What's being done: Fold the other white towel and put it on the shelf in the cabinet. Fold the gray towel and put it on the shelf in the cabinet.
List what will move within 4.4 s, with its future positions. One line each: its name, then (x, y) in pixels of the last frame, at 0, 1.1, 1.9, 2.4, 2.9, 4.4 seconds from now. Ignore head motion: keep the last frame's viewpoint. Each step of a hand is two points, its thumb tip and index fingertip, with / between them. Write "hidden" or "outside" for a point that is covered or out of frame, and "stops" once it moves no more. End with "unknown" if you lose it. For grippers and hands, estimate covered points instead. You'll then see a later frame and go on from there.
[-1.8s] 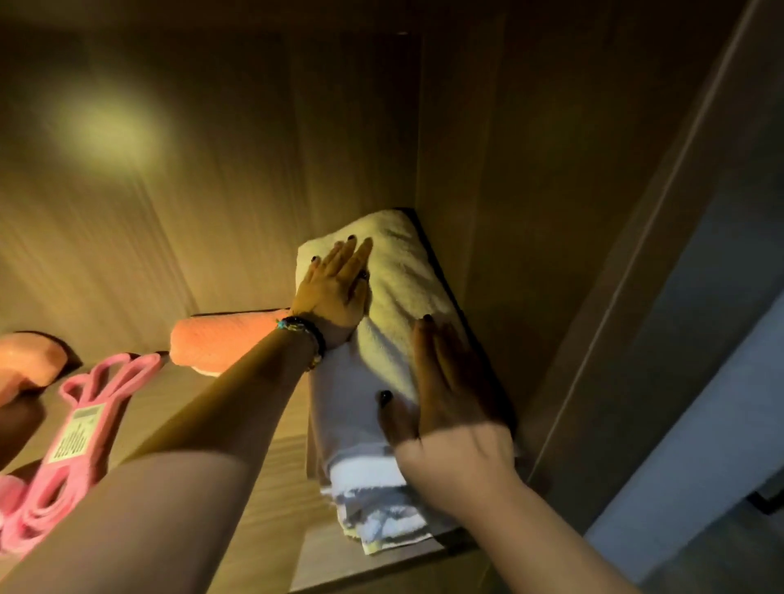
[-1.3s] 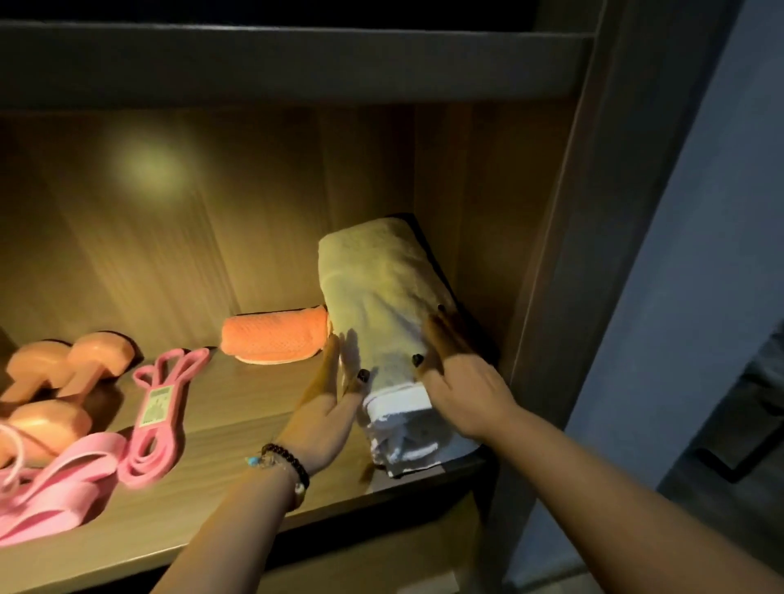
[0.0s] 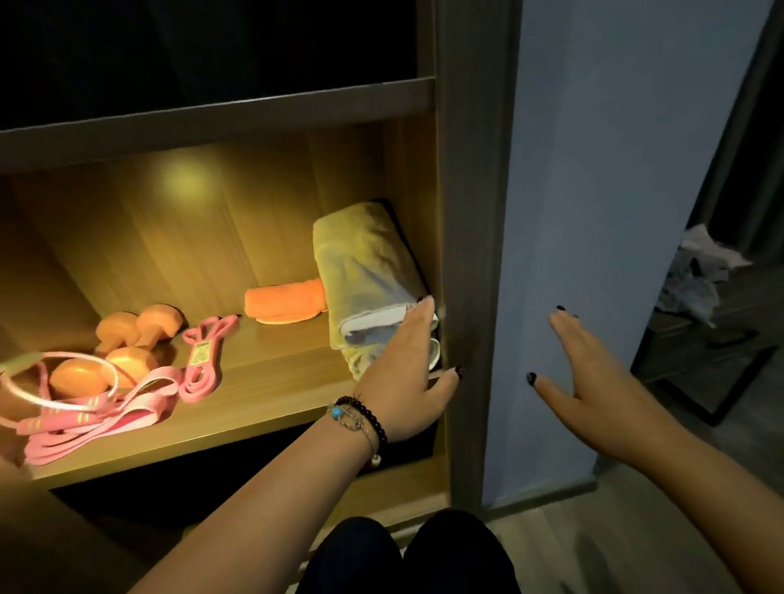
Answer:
gray textured towel: hidden hidden (666, 257) (666, 257) (666, 257) (710, 205)
left hand: (461, 366)/(434, 292) (631, 155)/(619, 107) outside outside/(774, 168) (770, 218)/(727, 197) (699, 192)/(700, 193)
right hand: (528, 374)/(555, 307) (688, 172)/(707, 126) outside outside outside (777, 188)/(742, 193)

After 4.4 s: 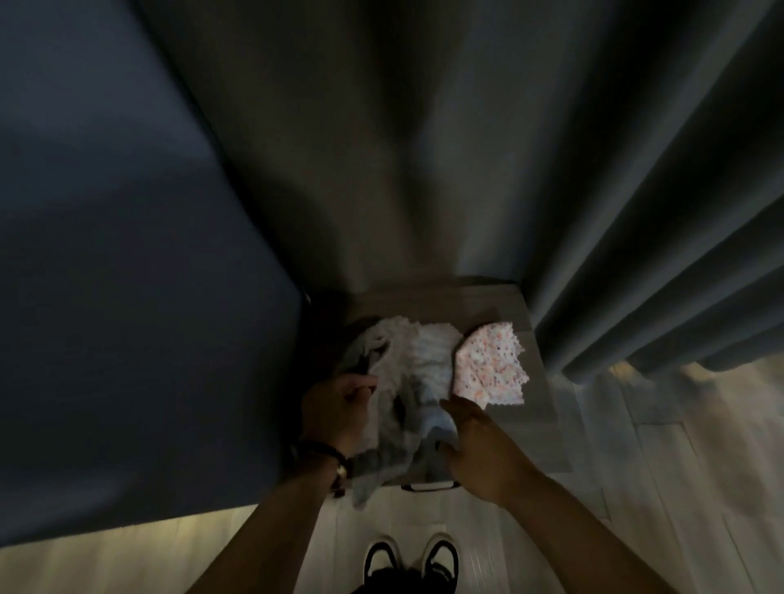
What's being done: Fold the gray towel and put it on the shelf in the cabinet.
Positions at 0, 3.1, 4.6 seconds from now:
gray textured towel: hidden (372, 428) outside
gray textured towel: (382, 398) (279, 578) outside
left hand: (362, 385)/(377, 378) (243, 561)/(238, 567) outside
right hand: (432, 436)/(433, 394) (391, 397)/(389, 374) outside

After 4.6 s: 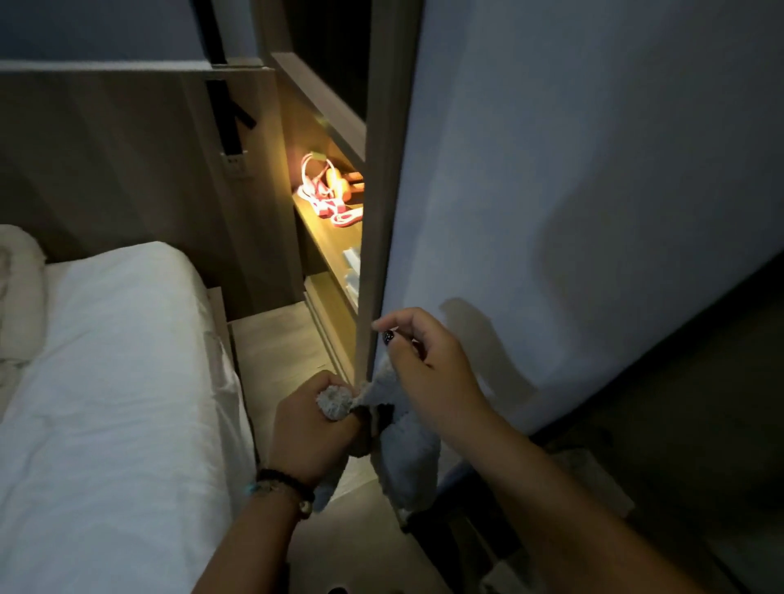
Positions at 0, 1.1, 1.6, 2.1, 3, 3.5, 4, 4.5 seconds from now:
gray textured towel: (404, 441) (288, 250) (249, 181) (280, 165) (306, 170) (289, 214) (246, 232) (247, 227)
gray textured towel: (334, 407) (243, 264) (203, 189) (252, 203) (276, 177) (277, 237) (235, 238) (244, 232)
left hand: (365, 407)/(354, 404) (246, 234)/(249, 226) (215, 175)/(211, 166) (244, 160)/(244, 157) (295, 153)/(292, 150) (294, 202)/(298, 198) (243, 200)/(250, 193) (261, 193)/(257, 191)
right hand: (392, 335)/(372, 326) (305, 225)/(300, 222) (267, 174)/(268, 176) (292, 148)/(286, 148) (322, 171)/(319, 179) (285, 210)/(299, 193) (259, 214)/(260, 206) (255, 226)/(251, 227)

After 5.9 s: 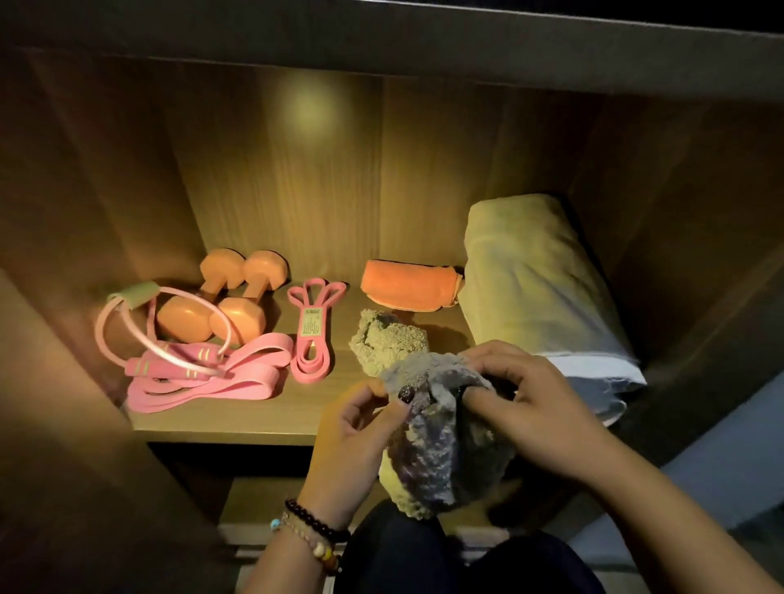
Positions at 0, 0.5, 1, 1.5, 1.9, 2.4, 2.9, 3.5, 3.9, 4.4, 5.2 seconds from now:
gray textured towel: (439, 431) (474, 527) outside outside (430, 475) (408, 410) (407, 355) (407, 585) outside outside outside
left hand: (410, 402)/(417, 389) (432, 436)/(438, 424) outside/(497, 593) (429, 531)/(447, 514) (373, 351)/(380, 346) (308, 323)/(318, 331) (294, 296)/(313, 295) outside outside outside outside
right hand: (463, 390)/(441, 383) (485, 423)/(477, 411) outside outside (496, 402)/(511, 405) (482, 341)/(474, 297) (473, 244)/(463, 260) outside outside outside outside

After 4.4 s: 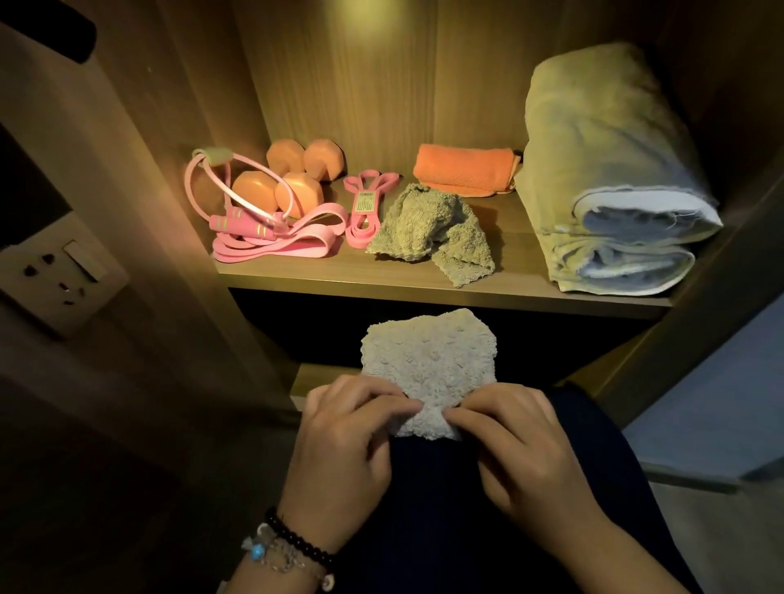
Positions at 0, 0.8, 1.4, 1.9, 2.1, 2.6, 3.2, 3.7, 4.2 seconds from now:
gray textured towel: (430, 367) (425, 374) (408, 367) (408, 368) (419, 372) (414, 368) (404, 363) (405, 379) (400, 367)
left hand: (384, 420)/(422, 404) (393, 400)/(402, 398) (367, 393)/(375, 375) (392, 417)/(396, 391) (395, 411)/(401, 401) (368, 370)/(376, 370) (379, 413)/(382, 378) (399, 387)/(384, 395) (383, 401)/(373, 376)
right hand: (474, 423)/(454, 407) (457, 401)/(455, 399) (448, 417)/(423, 403) (436, 409)/(420, 389) (448, 415)/(430, 410) (447, 421)/(427, 406) (436, 401)/(416, 378) (441, 372)/(431, 390) (427, 394)/(415, 368)

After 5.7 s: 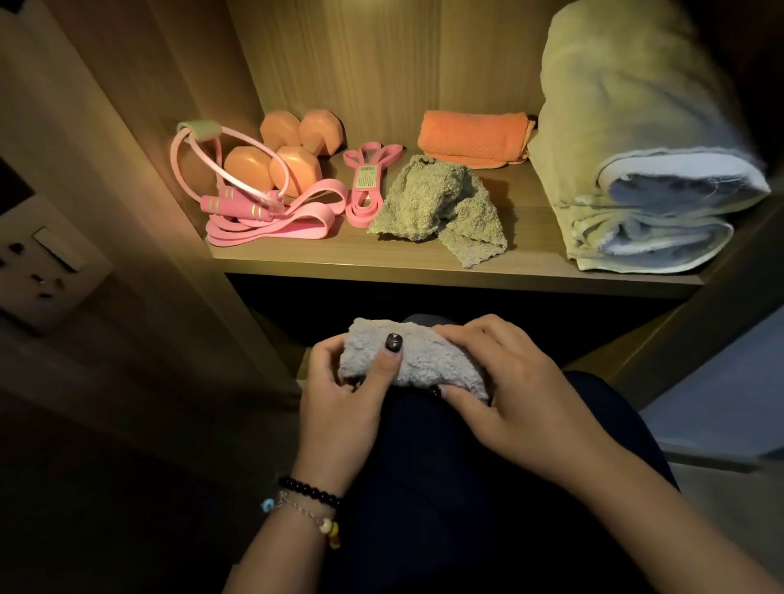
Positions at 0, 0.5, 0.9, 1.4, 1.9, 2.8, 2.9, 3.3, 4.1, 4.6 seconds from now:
gray textured towel: (414, 358) (454, 298) (465, 258) (471, 202) (469, 138) (473, 162) (473, 160) (460, 135) hidden hidden
gray textured towel: (441, 206) (441, 206) (441, 206) (441, 206) (451, 226) (463, 249) (462, 245) (452, 226) (461, 116) (516, 256)
left hand: (400, 343)/(369, 332) (468, 312)/(469, 284) (465, 230)/(477, 231) (467, 166)/(475, 181) (440, 223)/(435, 182) (417, 207)/(411, 207) (420, 195)/(413, 188) (422, 163)/(399, 161) outside/(457, 43) (442, 73)/(423, 82)
right hand: (440, 386)/(428, 329) (474, 340)/(486, 295) (485, 299)/(493, 266) (484, 230)/(500, 214) (504, 141)/(501, 117) (461, 199)/(470, 147) (461, 202)/(469, 144) (474, 159)/(450, 130) (504, 178)/(485, 24) (661, 136)/(661, 103)

